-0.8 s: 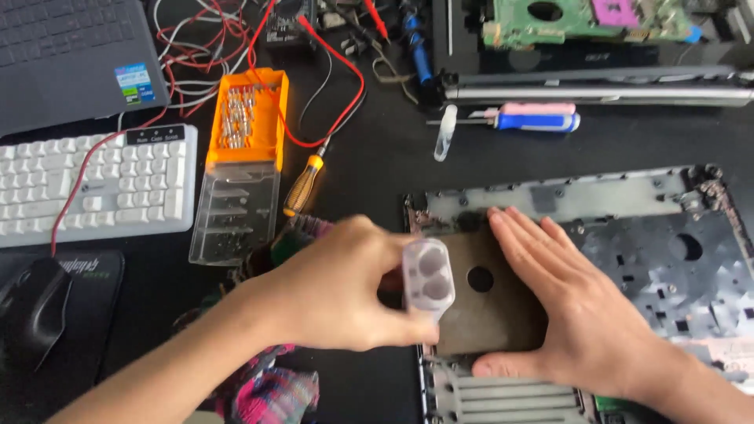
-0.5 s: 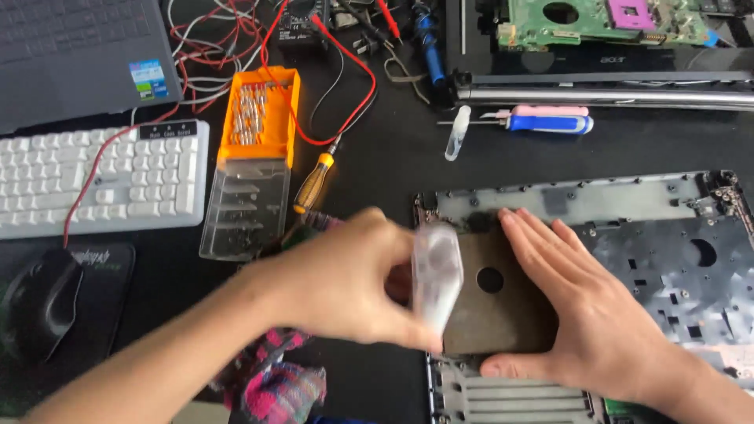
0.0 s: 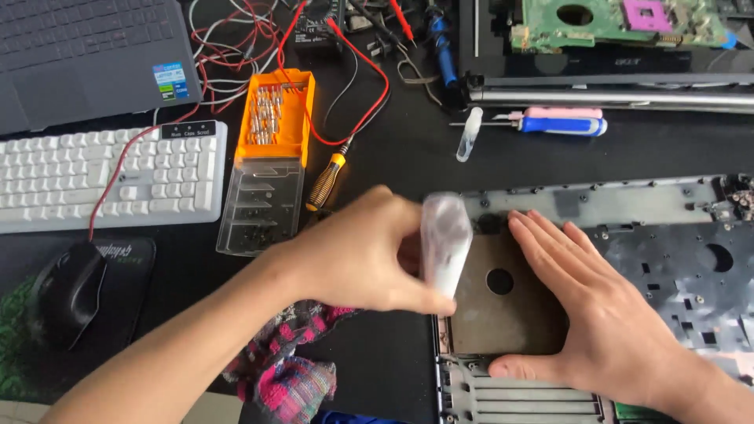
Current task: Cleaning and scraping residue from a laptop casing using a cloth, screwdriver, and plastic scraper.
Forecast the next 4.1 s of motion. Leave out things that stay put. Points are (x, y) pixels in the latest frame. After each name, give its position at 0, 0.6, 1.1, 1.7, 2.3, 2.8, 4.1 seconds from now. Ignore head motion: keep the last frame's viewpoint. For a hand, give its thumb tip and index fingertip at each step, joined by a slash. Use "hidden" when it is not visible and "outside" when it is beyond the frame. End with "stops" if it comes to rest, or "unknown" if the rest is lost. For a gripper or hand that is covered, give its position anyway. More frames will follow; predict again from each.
translucent white plastic container: (445, 245) (422, 205) (424, 222) (443, 287) (416, 263) stops
left hand: (443, 290)/(429, 271) (448, 254)/(438, 241) (451, 275)/(446, 252) (456, 303)/(443, 287) (444, 317)/(429, 302) (449, 313)/(439, 279) (446, 302)/(436, 268)

